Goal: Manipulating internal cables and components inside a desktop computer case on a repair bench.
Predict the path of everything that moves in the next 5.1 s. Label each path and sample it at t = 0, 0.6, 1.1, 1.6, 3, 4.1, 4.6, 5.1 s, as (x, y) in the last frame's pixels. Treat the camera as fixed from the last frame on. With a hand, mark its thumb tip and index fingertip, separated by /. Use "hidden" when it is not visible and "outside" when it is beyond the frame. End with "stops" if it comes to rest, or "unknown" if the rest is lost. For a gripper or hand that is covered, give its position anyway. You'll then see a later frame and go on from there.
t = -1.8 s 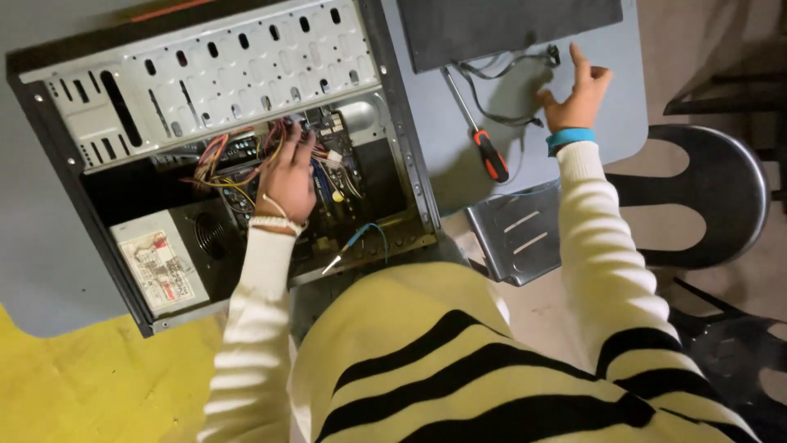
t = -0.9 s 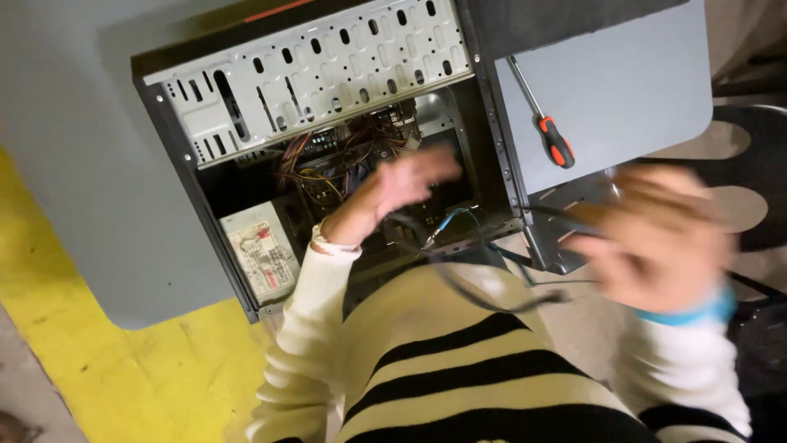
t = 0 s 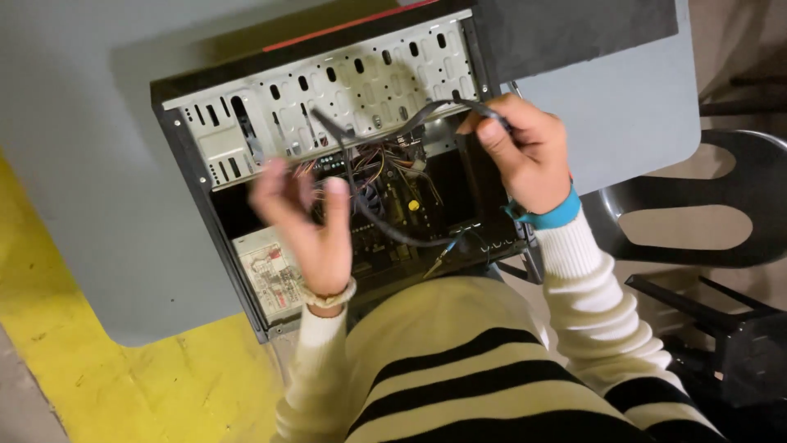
black SATA data cable: (381, 166) (412, 66) (473, 181) (443, 177) (326, 232) (313, 168) (319, 165) (361, 158)
hard disk drive: hidden hidden hidden hidden hidden (450, 157) (454, 143) (446, 132)
left hand: (332, 176)/(289, 161) (364, 173)/(392, 183) (475, 232)/(460, 190) (441, 179)/(444, 171) (318, 151)/(329, 163) (338, 91)/(337, 94) (345, 89)/(341, 92) (346, 77)/(361, 85)
right hand: (475, 114)/(459, 122) (529, 149)/(505, 146) (423, 202)/(422, 195) (424, 187)/(421, 178) (444, 168)/(431, 156) (453, 191)/(465, 191) (448, 168)/(457, 171) (429, 148)/(452, 147)

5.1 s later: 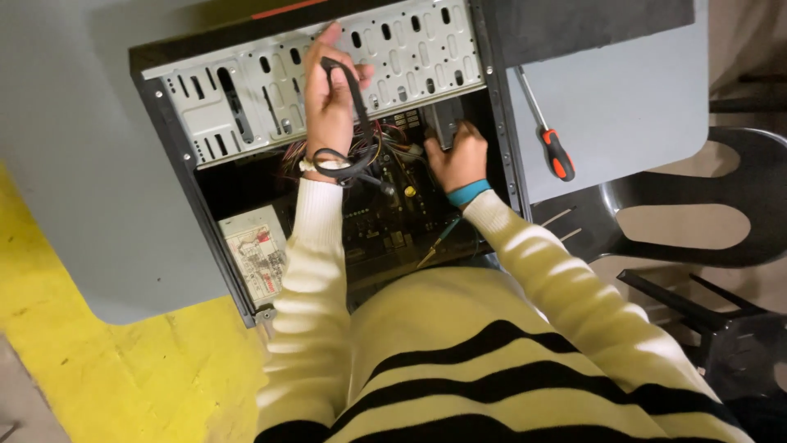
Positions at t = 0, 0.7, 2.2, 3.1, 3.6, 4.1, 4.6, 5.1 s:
black SATA data cable: (357, 148) (451, 50) (529, 204) (507, 221) (497, 205) (446, 218) (417, 197) (431, 197)
multicolored power supply cables: (375, 143) (375, 143) (375, 143) (323, 159) (332, 158) (314, 169) stops
left hand: (342, 61)/(357, 70) (362, 34)/(386, 31) (405, 168)/(418, 143) (385, 181)/(384, 184) (391, 215)/(403, 173) (378, 158)/(392, 141) (393, 149)/(401, 151) (407, 159)/(415, 136)
right hand: (427, 139)/(451, 139) (422, 137)/(440, 130) (471, 147)/(467, 144) (445, 179)/(448, 180) (421, 157)/(428, 148) (401, 169)/(395, 165) (402, 161)/(402, 141) (418, 140)/(411, 139)

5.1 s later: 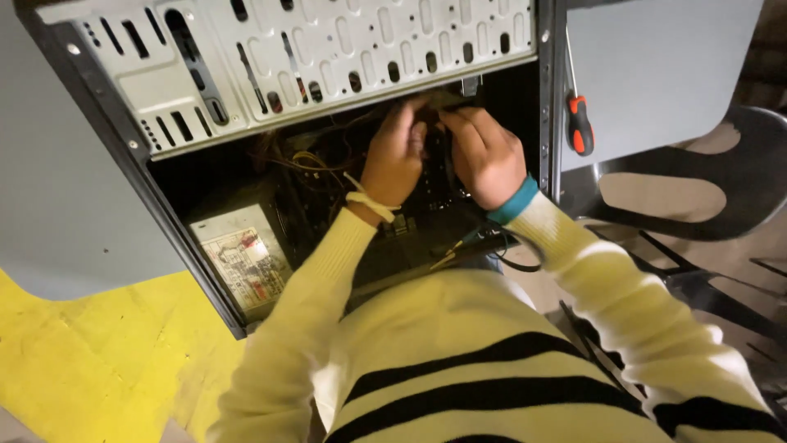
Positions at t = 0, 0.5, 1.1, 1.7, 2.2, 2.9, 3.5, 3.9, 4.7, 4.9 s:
black SATA data cable: (457, 191) (456, 206) (434, 182) (444, 177) (447, 174) (453, 160) (450, 160) (440, 156) (425, 193) (398, 201)
left hand: (424, 135)/(436, 107) (383, 148)/(403, 137) (387, 155)/(402, 143) (382, 151)/(403, 139) (381, 150)/(404, 137) (382, 145)/(402, 137) (378, 151)/(402, 141) (392, 154)/(409, 148) (394, 160)/(417, 139) (394, 163)/(410, 148)
right hand: (454, 126)/(444, 123) (419, 132)/(411, 121) (431, 117)/(419, 105) (448, 122)/(423, 93) (448, 111)/(422, 92) (440, 106)/(426, 91) (442, 109)/(437, 94) (430, 135)/(427, 90) (478, 179)/(469, 165) (446, 186)/(434, 186)

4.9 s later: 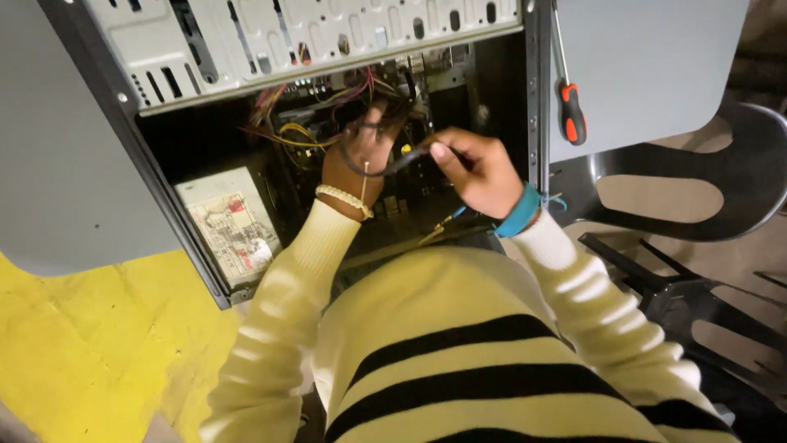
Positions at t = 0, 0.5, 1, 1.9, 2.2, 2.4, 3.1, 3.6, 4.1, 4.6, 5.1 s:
black SATA data cable: (387, 169) (415, 183) (443, 160) (442, 149) (429, 134) (424, 136) (423, 141) stops
multicolored power supply cables: (307, 119) (336, 143) stops
left hand: (386, 139)/(402, 124) (372, 163)/(384, 149) (465, 104)/(460, 103) (414, 64)/(424, 72) (411, 86)/(417, 46) (414, 74)/(413, 56) (400, 99)/(420, 79) (392, 87)/(405, 78) (399, 76)/(404, 72) (415, 66)/(415, 63) (427, 61)/(427, 59)
right hand: (434, 153)/(423, 154) (421, 186)/(415, 177) (481, 143)/(483, 122) (465, 103)/(477, 117) (454, 88)/(466, 100) (457, 91)/(467, 100) (460, 97)/(470, 106) (455, 99)/(467, 107) (455, 98)/(465, 112) (458, 98)/(468, 112) (463, 95)/(464, 100)

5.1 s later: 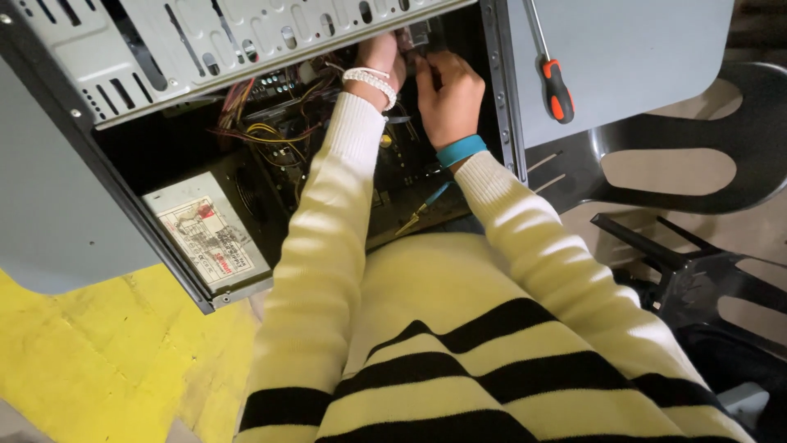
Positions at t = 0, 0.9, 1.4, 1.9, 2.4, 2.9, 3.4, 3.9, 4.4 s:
black SATA data cable: (400, 118) (390, 112) (388, 110) (401, 81) (394, 100) (382, 95) (382, 73) (390, 81) (391, 82)
left hand: (396, 34)/(395, 31) (380, 42)/(382, 42) (379, 35)/(387, 41) (406, 77)/(399, 94) (405, 114)/(404, 95) (352, 123)/(353, 112) (341, 76)/(348, 50) (344, 90)/(355, 68) (348, 81)/(359, 67)
right hand: (422, 59)/(424, 64) (417, 57)/(424, 59) (417, 55)/(418, 56) (416, 47)/(423, 59) (415, 44)/(427, 62) (421, 45)/(430, 50) (421, 113)/(419, 116) (419, 160)/(432, 180) (387, 121)/(417, 119)

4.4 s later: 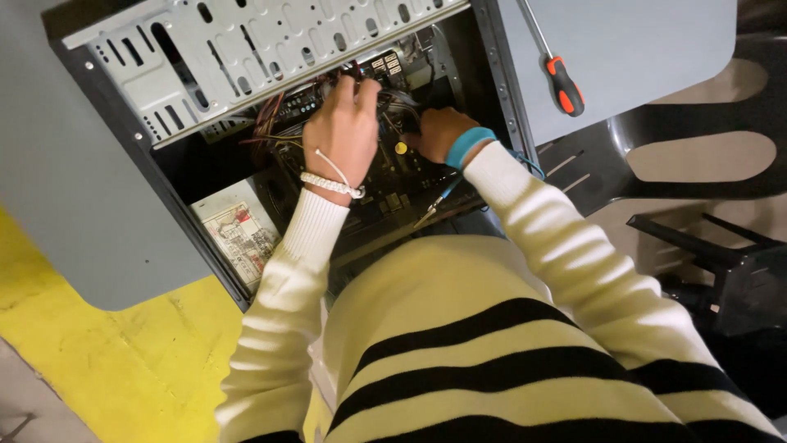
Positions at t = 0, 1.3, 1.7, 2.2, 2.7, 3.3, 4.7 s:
black SATA data cable: (400, 101) (407, 98) (403, 104) (387, 113) (371, 90) stops
multicolored power supply cables: (293, 123) (293, 123) (293, 123) (293, 123) (293, 123) (293, 123) (334, 176)
left hand: (361, 103)/(369, 89) (377, 102)/(376, 111) (358, 137)/(374, 123) (381, 152)/(388, 138) (409, 168)/(396, 183) (338, 131)/(345, 137) (305, 222)/(318, 212)
right hand: (400, 137)/(428, 133) (420, 145)/(429, 140) (422, 144)/(430, 139) (421, 148)/(430, 139) (422, 97)/(415, 106) (720, 133)/(672, 128) (352, 82)/(354, 73)

